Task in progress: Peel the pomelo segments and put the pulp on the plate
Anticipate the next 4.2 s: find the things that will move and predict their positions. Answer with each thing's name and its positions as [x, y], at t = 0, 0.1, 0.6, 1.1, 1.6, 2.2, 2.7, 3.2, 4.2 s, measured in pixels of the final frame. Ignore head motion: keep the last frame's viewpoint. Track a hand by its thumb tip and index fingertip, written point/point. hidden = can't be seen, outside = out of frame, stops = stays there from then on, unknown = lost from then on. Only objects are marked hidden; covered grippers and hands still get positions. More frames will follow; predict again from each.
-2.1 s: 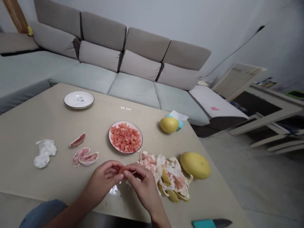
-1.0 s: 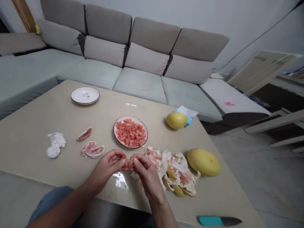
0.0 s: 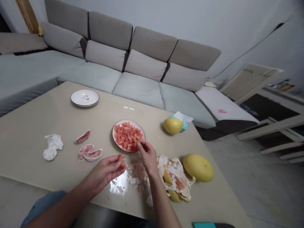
small chunk of pink pomelo pulp: [122, 159] [121, 159] [127, 165] [130, 167] [124, 163] [125, 165] [125, 167] [126, 169] [124, 161]
left hand: [122, 161]/[125, 157] [122, 163]/[124, 158] [128, 171]/[126, 161] [129, 173]/[128, 167] [125, 164]/[125, 161] [126, 168]/[125, 163] [124, 172]/[128, 162] [126, 170]/[124, 167] [121, 160]/[121, 158]
right hand: [138, 144]/[137, 143] [138, 140]/[137, 138] [128, 165]/[127, 164] [132, 162]/[128, 167] [137, 146]/[135, 142] [126, 167]/[125, 166] [127, 172]/[123, 166] [126, 171]/[125, 168] [135, 159]/[130, 158]

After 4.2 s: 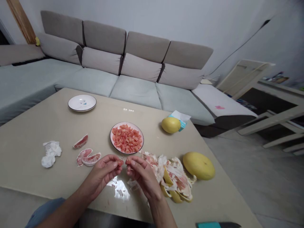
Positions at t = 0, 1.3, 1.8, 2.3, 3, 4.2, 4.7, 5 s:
pink pomelo segment with white membrane: [91, 160] [91, 160] [95, 160] [98, 160] [125, 176] [127, 182] [120, 173] [117, 169]
left hand: [118, 163]/[118, 161] [143, 149]/[146, 146] [107, 151]/[109, 147] [99, 163]/[98, 161] [123, 163]/[128, 160] [129, 187]/[132, 179] [120, 168]/[122, 170] [117, 162]/[118, 165]
right hand: [131, 161]/[127, 160] [113, 192]/[103, 185] [114, 191]/[110, 187] [111, 190]/[107, 193] [132, 167]/[127, 162] [132, 185]/[135, 189] [135, 183]/[137, 189] [134, 181]/[136, 187]

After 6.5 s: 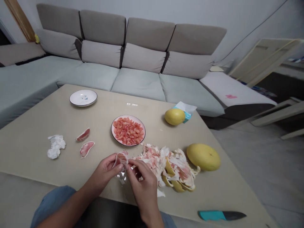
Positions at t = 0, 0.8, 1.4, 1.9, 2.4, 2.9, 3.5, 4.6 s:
pink pomelo segment with white membrane: [121, 160] [121, 162] [124, 167] [116, 157] [117, 159] [121, 163] [117, 159] [116, 157]
left hand: [125, 164]/[129, 156] [123, 161]/[126, 158] [126, 167]/[130, 166] [117, 155]/[119, 148] [118, 156]/[121, 152] [122, 160]/[124, 161] [116, 154]/[118, 154] [113, 152]/[118, 147]
right hand: [127, 165]/[126, 162] [132, 164]/[129, 164] [132, 169]/[130, 173] [133, 169]/[132, 172] [141, 165]/[134, 163] [127, 170]/[124, 174] [127, 170]/[125, 178] [141, 165]/[139, 170]

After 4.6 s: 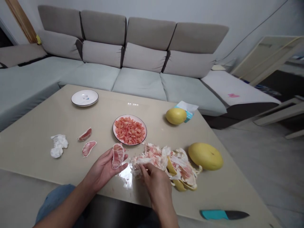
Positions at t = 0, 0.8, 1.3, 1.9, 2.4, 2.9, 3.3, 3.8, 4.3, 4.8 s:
pink pomelo segment with white membrane: [118, 156] [124, 168] [117, 160] [117, 160] [121, 166] [124, 169] [124, 170] [123, 179] [119, 176] [116, 170]
left hand: [115, 151]/[120, 147] [127, 164]/[129, 156] [118, 153]/[121, 148] [120, 153]/[119, 152] [123, 156]/[126, 153] [127, 163]/[130, 157] [129, 167]/[132, 161] [127, 168]/[135, 167] [126, 170]/[127, 173] [118, 167]/[123, 163]
right hand: [143, 164]/[141, 169] [135, 166]/[131, 169] [138, 168]/[134, 169] [124, 170]/[123, 167] [125, 170]/[123, 177] [131, 167]/[127, 167] [132, 170]/[130, 174] [131, 174]/[134, 179] [140, 170]/[141, 174] [146, 166]/[146, 174]

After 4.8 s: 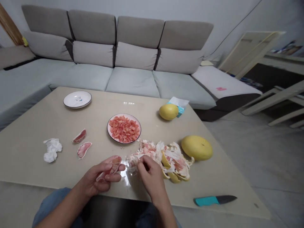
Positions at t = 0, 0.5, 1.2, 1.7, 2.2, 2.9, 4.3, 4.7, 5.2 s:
pink pomelo segment with white membrane: [110, 168] [118, 167] [116, 165] [114, 164] [115, 165] [113, 173] [109, 157] [112, 158] [116, 159]
left hand: [112, 165]/[117, 161] [125, 170]/[126, 165] [121, 168]/[118, 158] [117, 164]/[116, 157] [119, 167]/[119, 158] [115, 177]/[113, 171] [110, 155]/[106, 153] [114, 156]/[114, 151] [117, 156]/[117, 155]
right hand: [140, 162]/[141, 169] [138, 159]/[134, 156] [128, 171]/[123, 173] [125, 170]/[122, 173] [125, 173]/[121, 176] [121, 185]/[121, 186] [127, 163]/[128, 169] [128, 163]/[125, 165] [127, 166]/[123, 165]

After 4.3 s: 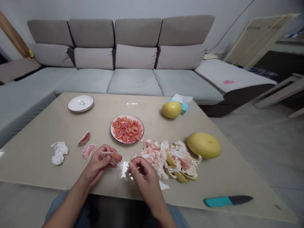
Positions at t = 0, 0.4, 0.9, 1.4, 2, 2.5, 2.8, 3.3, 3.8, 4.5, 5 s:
pink pomelo segment with white membrane: [112, 158] [115, 159] [119, 160] [118, 160] [119, 161] [122, 168] [119, 161] [122, 164] [122, 171] [118, 180] [115, 166]
left hand: [112, 156]/[109, 154] [116, 157]/[116, 152] [120, 157]/[120, 156] [120, 158]/[118, 154] [120, 158]/[120, 153] [122, 162]/[126, 159] [119, 156]/[122, 153] [121, 158]/[123, 154] [120, 166]/[127, 159] [127, 163]/[129, 172] [120, 159]/[120, 157]
right hand: [130, 163]/[131, 169] [131, 163]/[128, 165] [130, 166]/[126, 166] [130, 166]/[126, 168] [131, 167]/[127, 169] [131, 169]/[129, 172] [127, 169]/[124, 167] [132, 171]/[130, 173] [131, 173]/[131, 176] [126, 174]/[128, 179] [122, 176]/[124, 177]

